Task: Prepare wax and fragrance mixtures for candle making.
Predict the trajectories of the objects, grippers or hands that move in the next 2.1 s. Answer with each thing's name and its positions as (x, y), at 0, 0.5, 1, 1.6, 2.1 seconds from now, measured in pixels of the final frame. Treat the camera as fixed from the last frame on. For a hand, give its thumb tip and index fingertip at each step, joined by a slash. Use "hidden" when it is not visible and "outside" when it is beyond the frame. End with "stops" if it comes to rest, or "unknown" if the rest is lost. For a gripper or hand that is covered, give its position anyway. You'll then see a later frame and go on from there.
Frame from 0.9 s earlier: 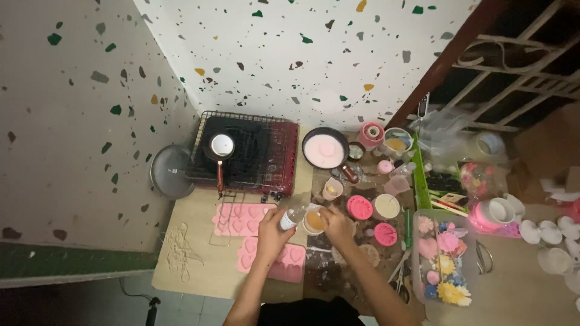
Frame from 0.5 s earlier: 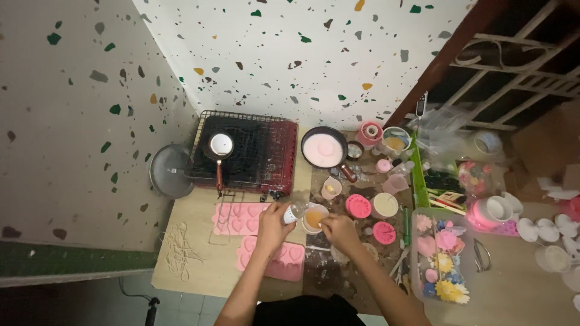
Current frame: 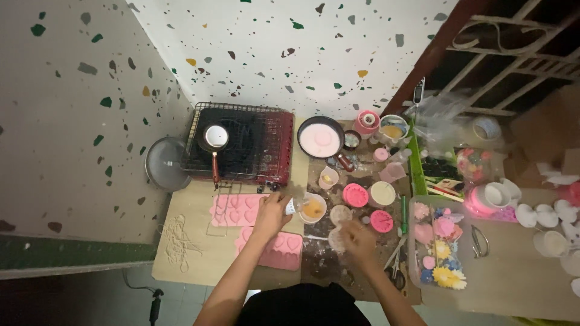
small white bottle cap: (336, 211) (354, 206) stops
right hand: (344, 231)/(341, 226) (356, 207)/(350, 207) stops

